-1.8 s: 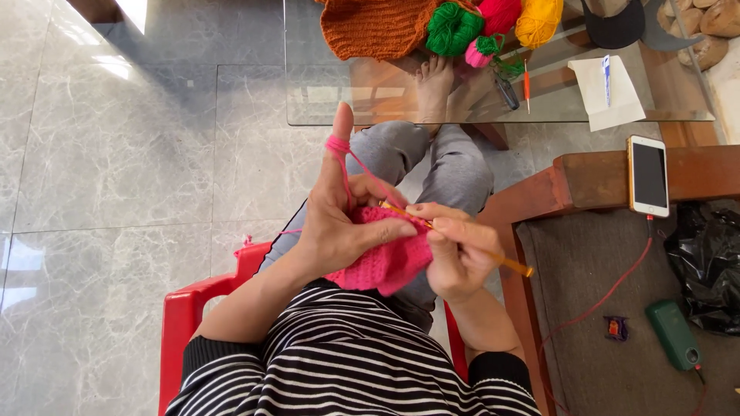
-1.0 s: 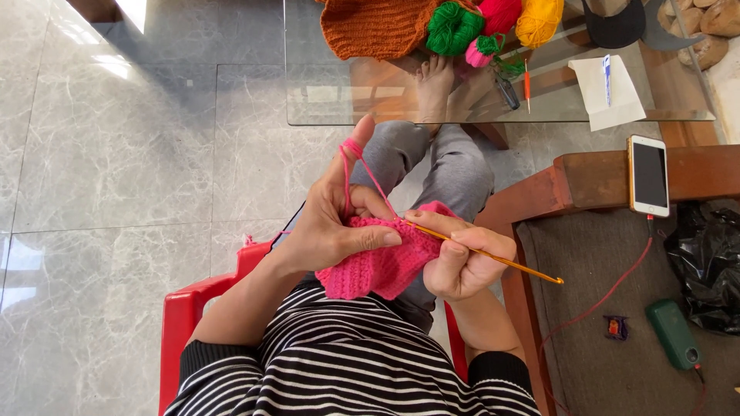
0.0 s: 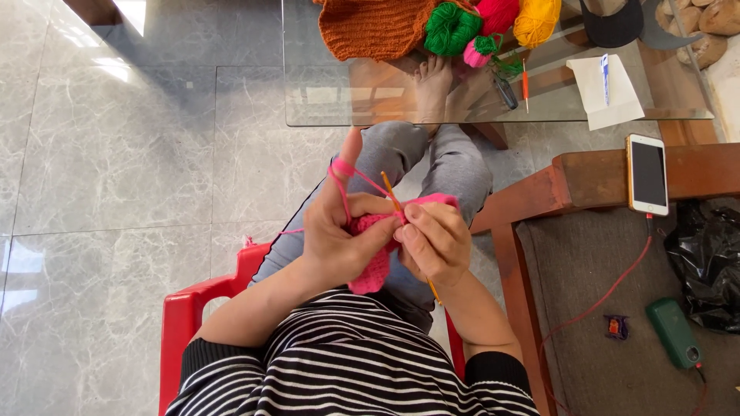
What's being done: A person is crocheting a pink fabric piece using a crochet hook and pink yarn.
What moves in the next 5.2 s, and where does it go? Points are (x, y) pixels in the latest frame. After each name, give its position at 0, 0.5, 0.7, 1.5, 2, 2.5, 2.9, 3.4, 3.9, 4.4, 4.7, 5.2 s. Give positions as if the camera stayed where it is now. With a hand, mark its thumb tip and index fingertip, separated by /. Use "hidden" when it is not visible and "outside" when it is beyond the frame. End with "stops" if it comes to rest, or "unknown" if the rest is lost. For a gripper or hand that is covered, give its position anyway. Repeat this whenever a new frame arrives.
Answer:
pink crocheted fabric piece with yarn: (382, 245) (372, 255) (370, 251) (383, 248) (378, 248) (368, 257) (371, 253) (356, 248) (371, 266) (377, 256) (410, 257) (380, 247)
golden-orange crochet hook: (412, 238) (451, 249) (470, 245) (435, 215) (425, 240) (453, 193) (456, 219) (408, 232) (470, 229) (442, 208) (459, 204) (434, 236)
left hand: (403, 220)/(353, 137) (392, 228)/(367, 131) (391, 234)/(380, 142) (412, 218)/(398, 159) (401, 232)/(398, 159) (389, 235)/(393, 176) (385, 224)/(395, 186) (385, 217)/(374, 146) (380, 237)/(391, 191) (391, 237)/(398, 199) (331, 198)/(341, 238) (401, 215)/(369, 126)
right hand: (398, 229)/(400, 233) (429, 247)/(428, 233) (448, 244)/(439, 236) (414, 210)/(414, 209) (411, 218)/(407, 227) (450, 197)/(443, 196) (432, 219)/(428, 215) (394, 229)/(395, 230) (458, 228)/(453, 230) (427, 211)/(432, 209) (445, 206)/(449, 205) (416, 227)/(424, 224)

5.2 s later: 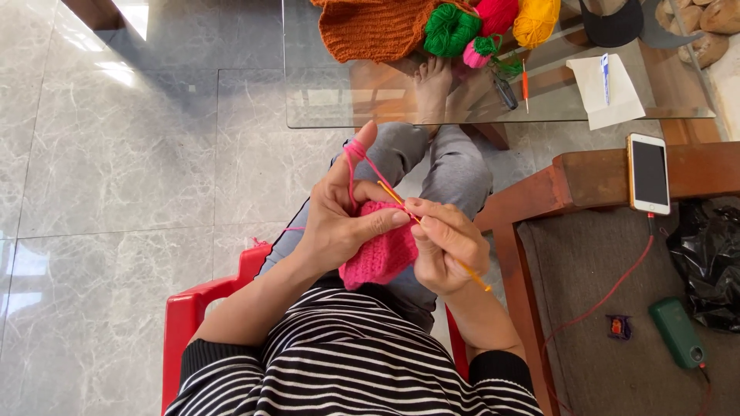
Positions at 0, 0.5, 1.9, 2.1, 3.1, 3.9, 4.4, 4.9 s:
pink crocheted fabric piece with yarn: (382, 247) (378, 251) (374, 249) (373, 251) (379, 240) (340, 197) (381, 223) (353, 224)
golden-orange crochet hook: (435, 236) (433, 224) (410, 227) (439, 237) (456, 240) (467, 202) (453, 200) (419, 211)
left hand: (402, 215)/(370, 127) (389, 220)/(364, 133) (389, 215)/(375, 146) (387, 223)/(374, 145) (390, 202)/(375, 133) (368, 199)/(415, 141) (411, 210)/(426, 161) (366, 205)/(373, 161)
right hand: (417, 227)/(425, 224) (421, 222)/(422, 223) (393, 217)/(397, 221) (421, 235)/(421, 227) (442, 231)/(445, 225) (444, 198)/(449, 196) (445, 194)/(446, 200) (401, 197)/(406, 198)

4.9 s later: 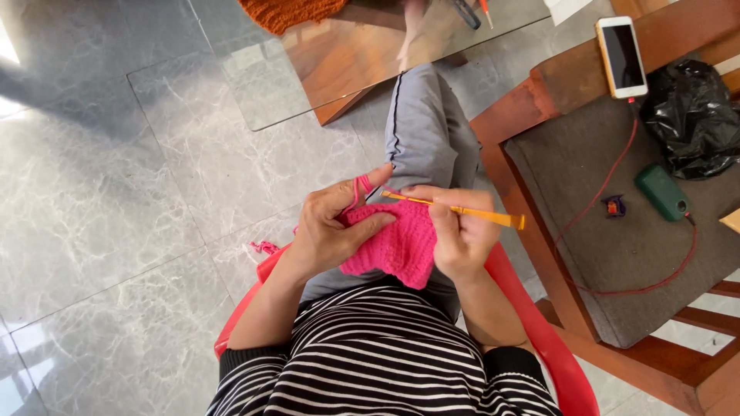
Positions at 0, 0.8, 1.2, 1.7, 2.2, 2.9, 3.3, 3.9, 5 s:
pink crocheted fabric piece with yarn: (391, 243) (335, 289) (333, 289) (360, 278) (368, 291) (376, 300) (371, 311) (391, 290) (374, 268)
golden-orange crochet hook: (453, 209) (415, 224) (414, 234) (405, 287) (442, 300) (439, 257) (413, 274) (428, 247) (412, 228)
left hand: (394, 217)/(387, 171) (344, 267)/(352, 239) (336, 263)/(346, 238) (352, 260)/(356, 230) (364, 260)/(367, 238) (380, 270)/(381, 240) (389, 287)/(386, 242) (367, 227)/(367, 221) (384, 238)/(356, 171)
right hand: (432, 202)/(434, 199) (408, 221)/(410, 218) (401, 233)/(405, 228) (373, 267)/(380, 276) (419, 290)/(419, 279) (427, 258)/(427, 255) (394, 275)/(401, 267) (405, 248)/(403, 250) (401, 226)/(400, 225)

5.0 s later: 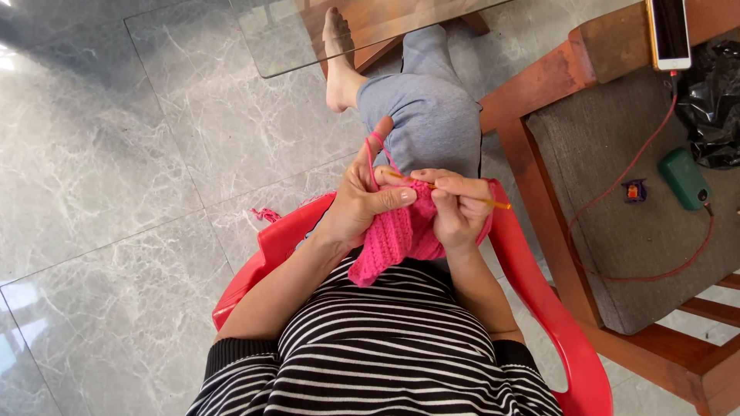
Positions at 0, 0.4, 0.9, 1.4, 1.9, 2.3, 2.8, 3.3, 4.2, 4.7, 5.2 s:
pink crocheted fabric piece with yarn: (402, 231) (390, 233) (387, 229) (403, 231) (406, 232) (399, 228) (393, 236) (402, 233) (403, 231) (400, 230) (406, 231)
golden-orange crochet hook: (449, 190) (478, 184) (476, 194) (449, 193) (439, 200) (466, 204) (493, 211) (467, 198) (467, 184) (481, 195) (447, 213)
left hand: (417, 198)/(386, 125) (419, 211)/(384, 117) (407, 207)/(403, 131) (425, 202)/(398, 117) (418, 196)/(380, 120) (418, 197)/(383, 111) (410, 219)/(416, 141) (422, 211)/(413, 143) (425, 214)/(422, 142) (415, 211)/(422, 159) (420, 211)/(411, 144)
right hand: (436, 186)/(435, 186) (475, 181)/(470, 186) (466, 187)/(467, 191) (442, 192)/(449, 189) (422, 197)/(431, 194) (459, 206)/(457, 199) (492, 209)/(483, 207) (465, 195)/(462, 194) (473, 182)/(463, 181) (471, 188)/(467, 191) (440, 212)/(442, 210)

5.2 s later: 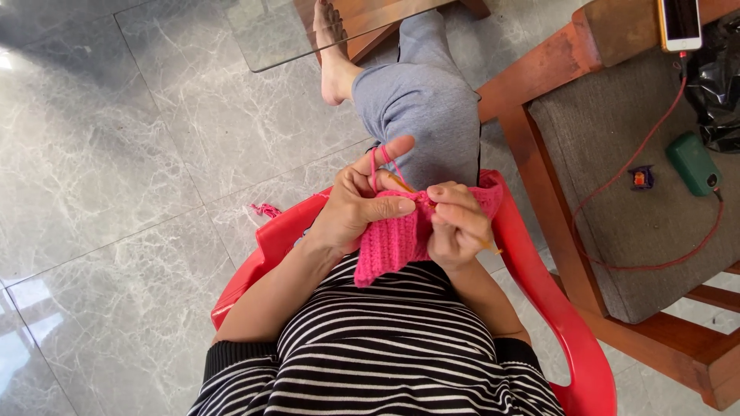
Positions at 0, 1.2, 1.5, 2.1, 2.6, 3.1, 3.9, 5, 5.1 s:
pink crocheted fabric piece with yarn: (402, 233) (400, 233) (397, 238) (392, 252) (404, 234) (395, 238) (400, 239) (387, 246) (388, 249)
golden-orange crochet hook: (444, 214) (433, 218) (469, 212) (480, 189) (426, 204) (481, 215) (453, 197) (475, 185) (478, 190)
left hand: (416, 213)/(406, 142) (417, 209)/(383, 120) (416, 218)/(395, 121) (408, 232)/(421, 165) (417, 200)/(387, 127) (403, 215)/(396, 135) (413, 214)/(406, 159) (406, 222)/(416, 169) (402, 221)/(415, 174)
right hand: (437, 214)/(439, 210) (418, 212)/(418, 217) (461, 206)/(464, 207) (480, 190)/(477, 187) (410, 195)/(416, 199) (475, 214)/(468, 209) (451, 196)/(451, 197) (481, 183)/(476, 181) (479, 187)/(476, 186)

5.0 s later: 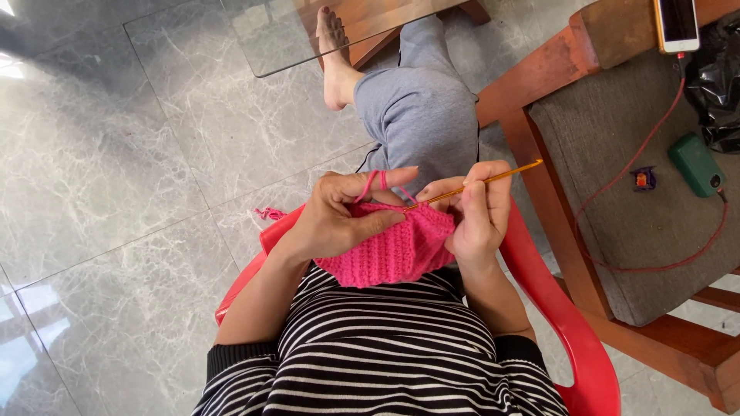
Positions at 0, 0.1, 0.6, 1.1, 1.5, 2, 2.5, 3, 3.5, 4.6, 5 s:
pink crocheted fabric piece with yarn: (387, 246) (388, 248) (401, 238) (399, 249) (397, 245) (418, 245) (407, 245) (401, 244) (392, 252) (391, 277) (406, 249)
golden-orange crochet hook: (473, 186) (475, 191) (430, 231) (486, 209) (452, 202) (487, 191) (465, 208) (438, 234) (492, 228) (464, 207) (453, 217)
left hand: (406, 221)/(414, 170) (402, 221)/(413, 175) (412, 205)/(391, 137) (398, 216)/(409, 196) (412, 211)/(413, 169) (372, 178)/(356, 218) (423, 246)/(360, 105) (421, 224)/(365, 117) (414, 230)/(380, 116) (419, 256)/(436, 241) (424, 224)/(377, 123)
right hand: (478, 183)/(474, 182) (477, 187)/(474, 187) (414, 226)/(424, 231) (490, 203)/(485, 205) (445, 200)/(444, 198) (489, 189)/(488, 189) (461, 209)/(460, 204) (425, 228)/(425, 233) (482, 221)/(478, 219) (458, 209)/(459, 207) (447, 219)/(449, 215)

